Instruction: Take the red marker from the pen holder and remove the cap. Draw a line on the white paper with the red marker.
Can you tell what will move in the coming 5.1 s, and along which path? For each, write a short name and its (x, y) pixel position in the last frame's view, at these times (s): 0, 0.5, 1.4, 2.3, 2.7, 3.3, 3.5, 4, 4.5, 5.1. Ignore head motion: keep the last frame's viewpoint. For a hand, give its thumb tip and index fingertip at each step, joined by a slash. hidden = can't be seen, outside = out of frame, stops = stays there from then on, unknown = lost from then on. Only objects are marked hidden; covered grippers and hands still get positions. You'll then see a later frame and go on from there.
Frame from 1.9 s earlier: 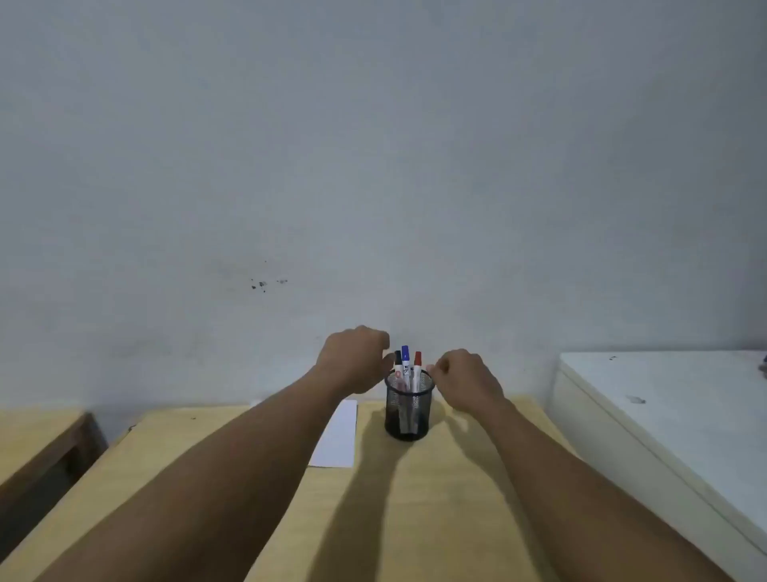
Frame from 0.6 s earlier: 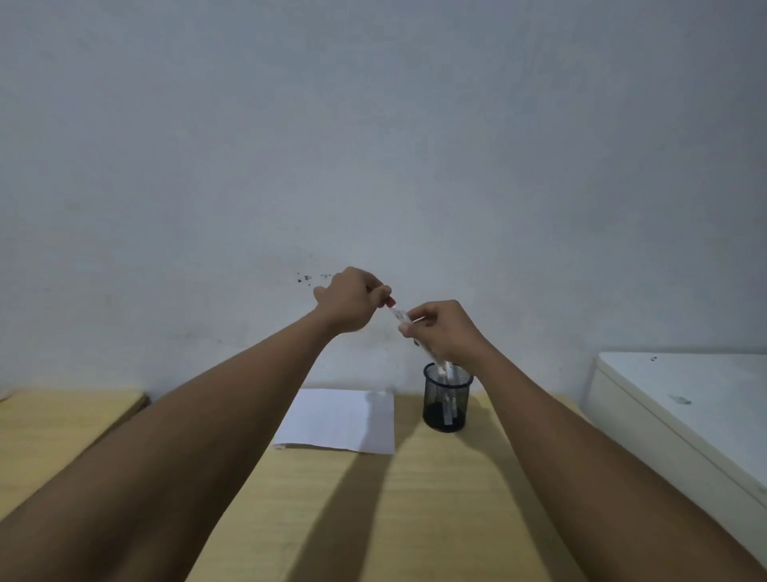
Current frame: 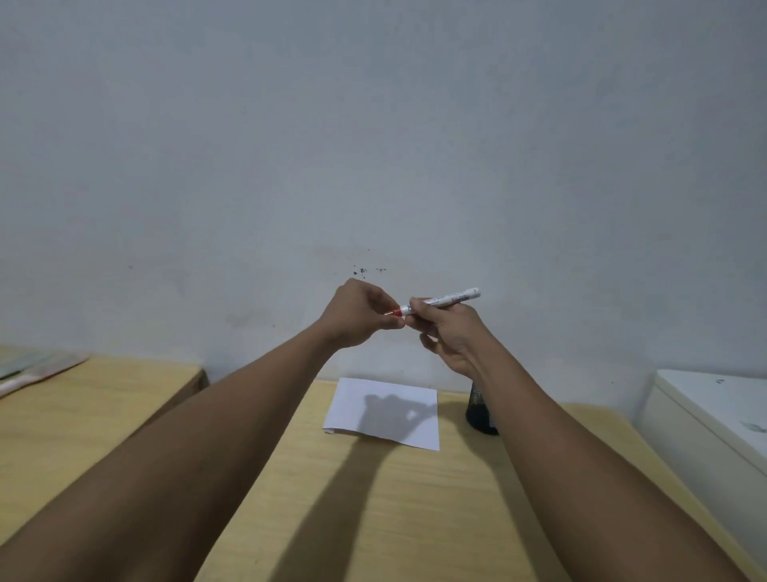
red whiteboard marker: (435, 302) (406, 336) (365, 360) (370, 370) (368, 371) (368, 371) (368, 371) (386, 352) (455, 321) (515, 288)
red marker cap: (393, 313) (373, 353) (346, 407) (340, 413) (341, 415) (341, 415) (341, 415) (339, 411) (400, 341) (468, 304)
left hand: (403, 323)/(399, 315) (352, 353)/(349, 368) (345, 402)/(343, 410) (340, 411)/(341, 403) (341, 412)/(341, 404) (340, 412)/(339, 409) (340, 412)/(339, 409) (340, 409)/(339, 409) (404, 343)/(402, 341) (470, 303)/(464, 302)
right hand: (408, 304)/(410, 304) (386, 338)/(385, 339) (342, 369)/(348, 373) (349, 376)/(351, 384) (347, 377)/(350, 387) (345, 381)/(352, 392) (344, 382)/(354, 396) (364, 354)/(364, 359) (424, 326)/(421, 331) (487, 281)/(487, 293)

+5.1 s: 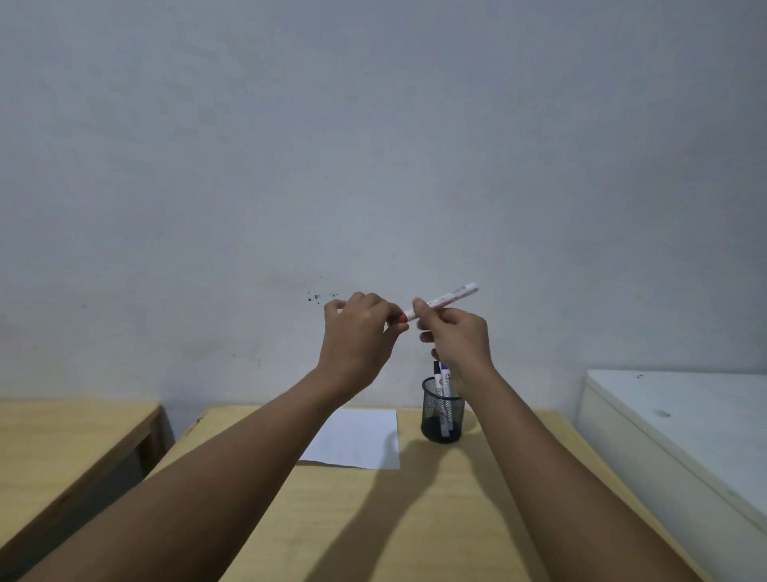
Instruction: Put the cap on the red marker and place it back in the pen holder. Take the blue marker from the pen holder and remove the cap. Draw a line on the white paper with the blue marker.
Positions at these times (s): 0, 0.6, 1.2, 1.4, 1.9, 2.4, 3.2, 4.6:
red whiteboard marker: (436, 302) (455, 338) (455, 378) (453, 390) (446, 394) stops
blue whiteboard marker: (447, 397) (447, 397) (447, 392) (446, 394) (441, 373) (429, 296) (364, 337) (333, 394)
red marker cap: (401, 319) (445, 309) (454, 353) (453, 364) (440, 365) stops
blue marker cap: (446, 361) (446, 361) (443, 359) (444, 359) (439, 346) (393, 296) (304, 378) (303, 439)
left hand: (401, 319)/(398, 317) (453, 310)/(446, 303) (445, 357)/(442, 350) (445, 355)/(443, 353) (437, 335)/(439, 333) (388, 295)/(389, 296) (304, 378)/(300, 383) (306, 432)/(301, 435)
right hand: (414, 298)/(419, 309) (447, 334)/(451, 328) (453, 367)/(453, 345) (453, 373)/(453, 354) (463, 353)/(464, 337) (441, 290)/(445, 296) (335, 341)/(338, 344) (308, 398)/(312, 407)

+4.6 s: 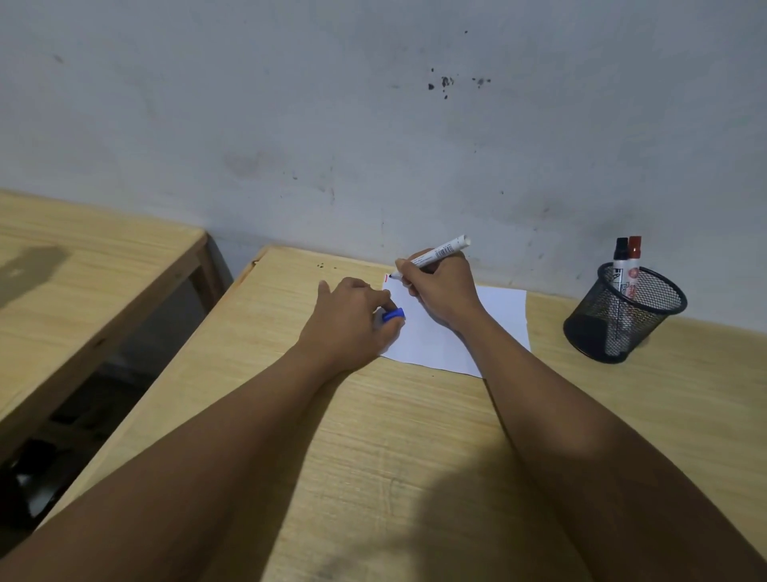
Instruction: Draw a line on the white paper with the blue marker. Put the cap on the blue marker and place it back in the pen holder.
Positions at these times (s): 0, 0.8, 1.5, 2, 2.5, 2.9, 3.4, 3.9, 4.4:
blue whiteboard marker: (431, 257) (431, 257) (460, 243) (694, 180) hidden outside outside (696, 263) (653, 299)
blue marker cap: (392, 316) (391, 315) (391, 318) (492, 227) outside outside outside (703, 214) (667, 251)
left hand: (400, 313)/(390, 312) (399, 312)/(390, 307) (399, 316)/(387, 315) (493, 235)/(490, 224) outside outside outside (638, 254)/(608, 233) (628, 249)/(625, 225)
right hand: (400, 261)/(404, 272) (399, 263)/(403, 276) (424, 241)/(422, 250) (587, 184)/(569, 198) outside outside outside (661, 253)/(685, 198) (648, 258)/(653, 237)

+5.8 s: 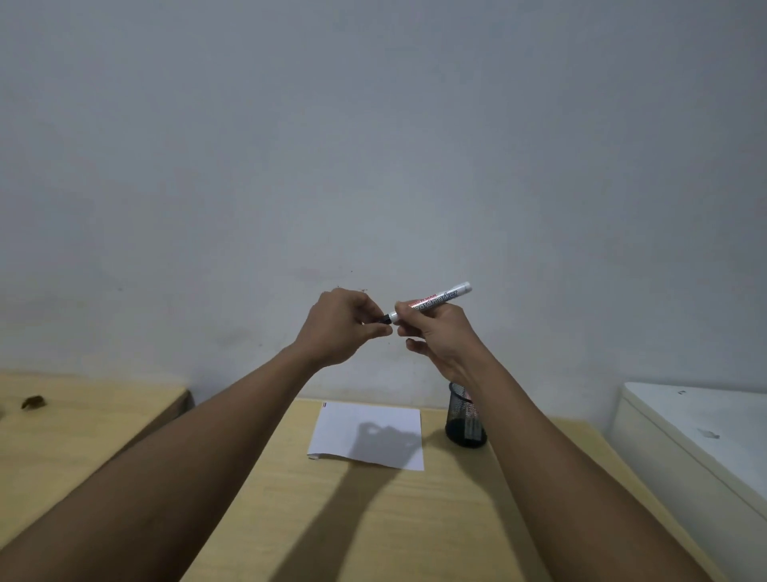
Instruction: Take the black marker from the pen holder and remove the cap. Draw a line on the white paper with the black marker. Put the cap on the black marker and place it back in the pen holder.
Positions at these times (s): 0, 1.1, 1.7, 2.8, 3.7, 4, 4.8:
black whiteboard marker: (427, 304) (354, 375) (354, 384) (354, 385) (412, 332) (465, 302) (510, 314)
black marker cap: (383, 319) (323, 428) (321, 426) (322, 427) (345, 367) (402, 320) (476, 303)
left hand: (389, 331)/(381, 325) (325, 428)/(324, 430) (326, 427)/(321, 430) (326, 426)/(319, 431) (352, 372)/(352, 371) (406, 325)/(406, 320) (482, 307)/(477, 295)
right hand: (396, 306)/(395, 311) (331, 384)/(336, 390) (335, 389)/(337, 400) (334, 392)/(337, 405) (390, 336)/(388, 336) (436, 303)/(432, 307) (497, 293)/(533, 306)

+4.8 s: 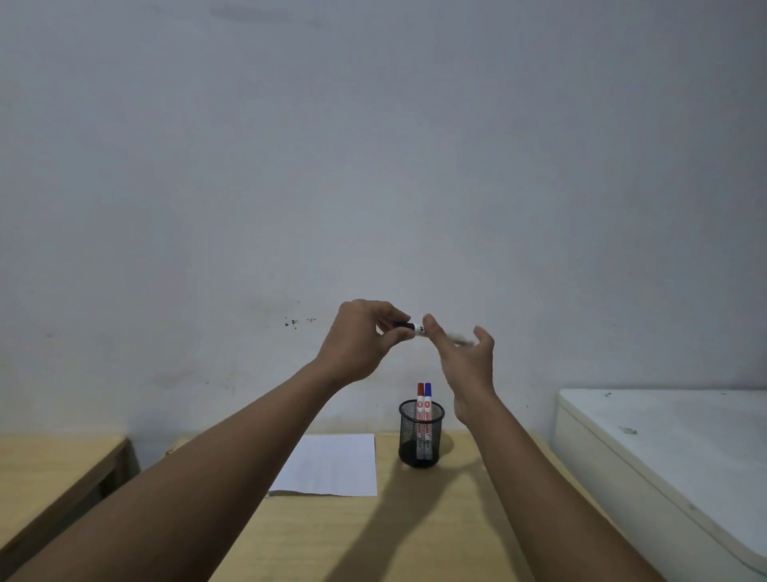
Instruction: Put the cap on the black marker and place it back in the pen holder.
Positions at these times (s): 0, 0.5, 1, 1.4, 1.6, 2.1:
black whiteboard marker: (435, 335) (420, 359) (411, 404) (411, 415) stops
black marker cap: (404, 326) (419, 331) (412, 377) (411, 386) stops
left hand: (411, 330)/(407, 319) (413, 332)/(409, 313) (404, 416)/(405, 410) (400, 417)/(405, 412) (400, 416)/(405, 410) (369, 406)/(368, 390)
right hand: (425, 316)/(463, 325) (418, 359)/(421, 344) (413, 394)/(406, 370) (413, 394)/(409, 376) (413, 395)/(411, 365) (400, 382)/(402, 362)

